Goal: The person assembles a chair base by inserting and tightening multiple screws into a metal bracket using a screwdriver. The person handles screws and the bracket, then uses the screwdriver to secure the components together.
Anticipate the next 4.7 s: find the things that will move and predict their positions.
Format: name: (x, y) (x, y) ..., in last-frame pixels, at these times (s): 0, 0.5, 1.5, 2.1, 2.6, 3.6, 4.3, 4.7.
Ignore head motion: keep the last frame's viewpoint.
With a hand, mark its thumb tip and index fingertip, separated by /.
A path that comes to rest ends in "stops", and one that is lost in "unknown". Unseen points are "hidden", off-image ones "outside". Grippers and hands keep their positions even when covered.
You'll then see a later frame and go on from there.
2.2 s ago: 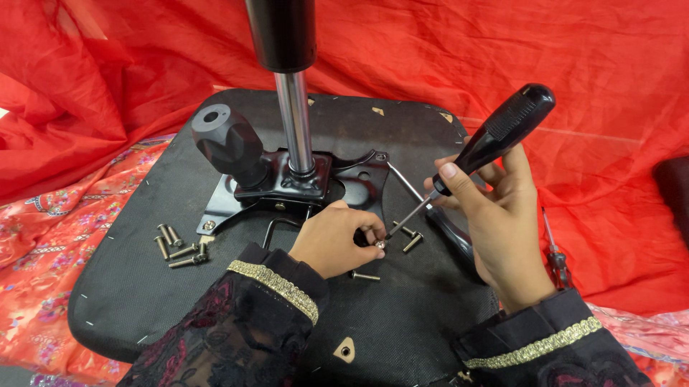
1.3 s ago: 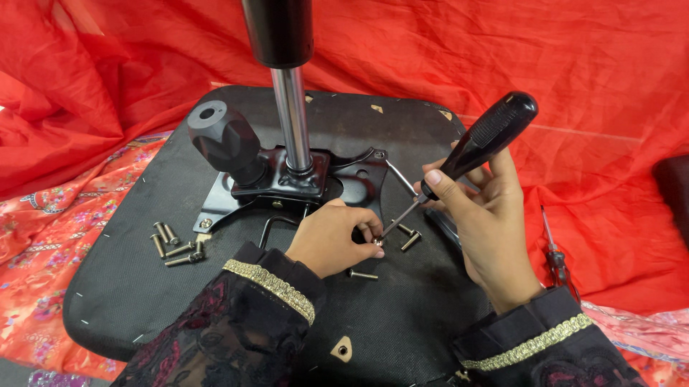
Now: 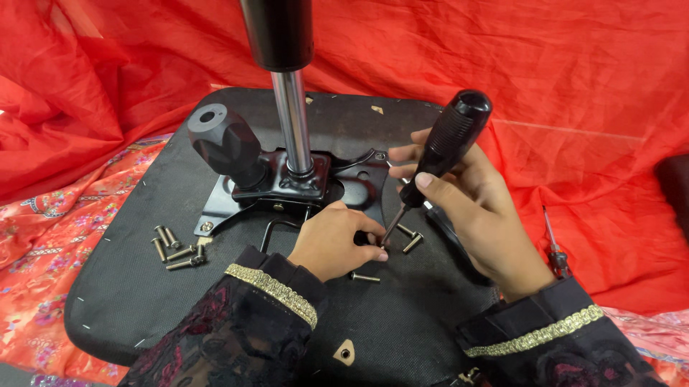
large black-handled screwdriver: (439, 155) (423, 151) (391, 161) (400, 156) (390, 155) (395, 162) (397, 177) (392, 172)
left hand: (385, 258)/(383, 240) (380, 254)/(380, 227) (378, 255)/(381, 239) (362, 199)/(381, 145) (394, 175)/(394, 122) (395, 191)/(389, 138) (411, 212)/(394, 169) (408, 208)/(392, 173)
right hand: (421, 181)/(420, 137) (395, 184)/(411, 133) (387, 195)/(385, 126) (373, 201)/(392, 147) (382, 198)/(372, 158) (389, 210)/(379, 171) (385, 221)/(382, 180) (382, 222)/(382, 177)

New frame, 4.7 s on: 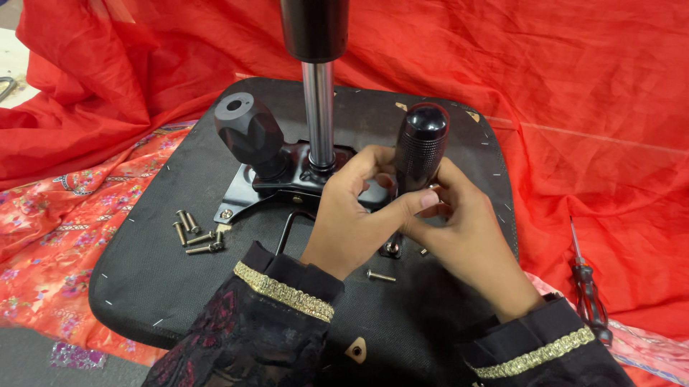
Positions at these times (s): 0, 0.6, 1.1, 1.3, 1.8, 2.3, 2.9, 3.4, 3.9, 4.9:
large black-handled screwdriver: (416, 167) (437, 166) (423, 162) (413, 165) (409, 174) (421, 170) (427, 166) (416, 166) (421, 166) (422, 172)
left hand: (431, 204)/(416, 167) (430, 191)/(416, 162) (433, 191)/(424, 159) (443, 190)/(413, 143) (444, 200)/(420, 148) (440, 197)/(412, 143) (430, 187)/(421, 156) (427, 185)/(421, 143) (433, 186)/(430, 143) (440, 207)/(426, 140)
right hand: (401, 217)/(404, 171) (408, 212)/(404, 164) (411, 203)/(400, 160) (401, 203)/(403, 159) (400, 213)/(401, 157) (409, 206)/(412, 161) (405, 206)/(399, 172) (408, 205)/(400, 153) (408, 203)/(401, 155) (417, 206)/(407, 157)

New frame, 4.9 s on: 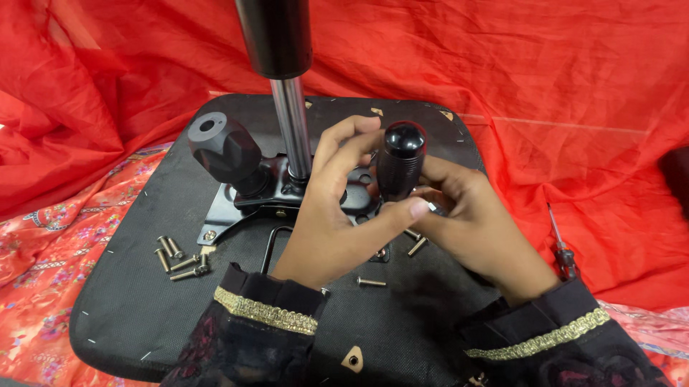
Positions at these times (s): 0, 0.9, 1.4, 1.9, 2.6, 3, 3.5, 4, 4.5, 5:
left hand: (415, 211)/(397, 148) (425, 212)/(404, 154) (424, 215)/(399, 147) (416, 201)/(393, 145) (414, 192)/(389, 143) (420, 198)/(386, 139) (418, 196)/(385, 142) (422, 199)/(391, 142) (420, 201)/(391, 155) (418, 196)/(391, 146)
right hand: (395, 212)/(381, 165) (395, 218)/(384, 169) (398, 215)/(390, 159) (392, 209)/(381, 166) (385, 216)/(379, 163) (382, 218)/(378, 167) (381, 215)/(381, 168) (386, 214)/(384, 153) (388, 209)/(386, 154) (389, 209)/(385, 157)

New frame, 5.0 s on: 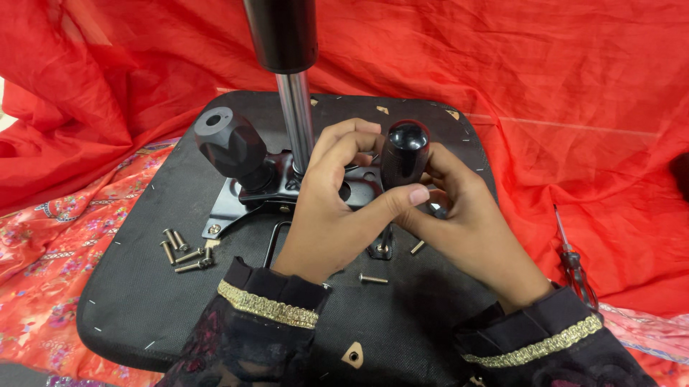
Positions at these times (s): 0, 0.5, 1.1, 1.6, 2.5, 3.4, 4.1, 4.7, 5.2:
large black-handled screwdriver: (401, 175) (405, 173) (397, 177) (430, 155) (405, 162) (389, 163) (388, 163) (387, 161) (394, 163)
left hand: (424, 194)/(398, 144) (429, 200)/(408, 142) (367, 197)/(384, 196) (387, 258)/(384, 241) (377, 254)/(376, 242) (425, 173)/(399, 124) (410, 178)/(400, 135) (407, 179)/(390, 122) (401, 183)/(405, 143)
right hand: (394, 207)/(391, 155) (397, 204)/(396, 160) (380, 211)/(383, 179) (402, 177)/(401, 141) (389, 199)/(394, 162) (377, 197)/(378, 156) (384, 201)/(381, 173) (380, 199)/(391, 178) (382, 203)/(370, 174)

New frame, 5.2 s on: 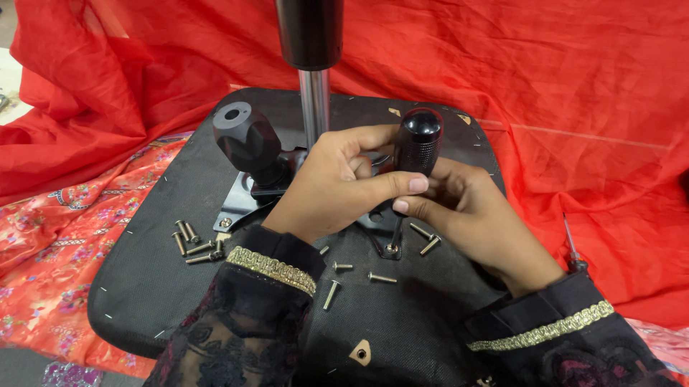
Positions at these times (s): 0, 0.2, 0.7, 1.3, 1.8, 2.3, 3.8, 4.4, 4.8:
large black-handled screwdriver: (412, 164) (413, 163) (415, 161) (437, 169) (494, 178) (495, 187) (518, 171) (532, 171) (544, 168)
silver screw: (219, 248) (219, 248) (219, 248) (219, 248) (219, 248) (219, 248) (359, 194) (414, 154) (403, 154)
left hand: (420, 185)/(424, 146) (415, 178)/(424, 138) (412, 177)/(430, 143) (265, 187)/(267, 174) (176, 245)/(169, 222) (233, 260)/(227, 238) (356, 205)/(352, 189) (415, 160)/(411, 154) (365, 142)/(360, 129)
right hand: (398, 204)/(386, 175) (398, 205)/(393, 170) (392, 203)/(411, 182) (405, 195)/(421, 177) (470, 184)/(470, 176) (471, 190)/(467, 183) (499, 176)/(493, 171) (526, 161)/(525, 160) (539, 158)/(537, 162)

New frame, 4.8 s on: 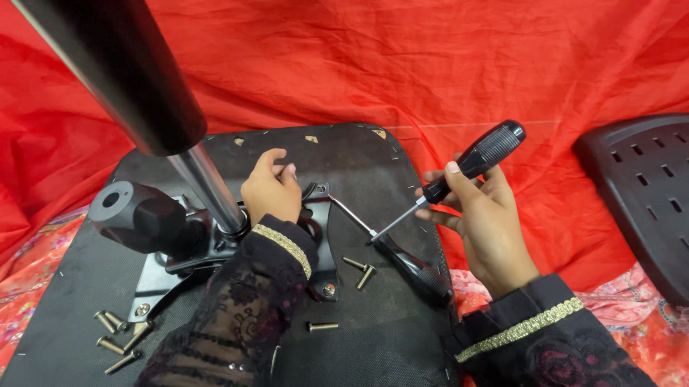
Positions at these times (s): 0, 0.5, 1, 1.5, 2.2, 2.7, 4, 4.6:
large black-handled screwdriver: (461, 172) (454, 172) (451, 165) (438, 144) (411, 128) (392, 123) (330, 105) (314, 102)
silver screw: (328, 177) (315, 180) (326, 188) (326, 189) (330, 191) (324, 188) stops
left hand: (291, 168)/(282, 156) (314, 182)/(316, 176) (325, 185)/(329, 185) (329, 192)/(327, 188) (326, 192)/(324, 172) (321, 193)/(323, 160) (324, 188)/(325, 181) (303, 136)/(306, 109)
right hand: (453, 163)/(453, 166) (447, 164)/(446, 168) (441, 156)/(445, 158) (419, 144)/(439, 132) (392, 139)/(413, 113) (371, 139)/(394, 106) (306, 124)/(314, 108) (303, 133)/(314, 109)

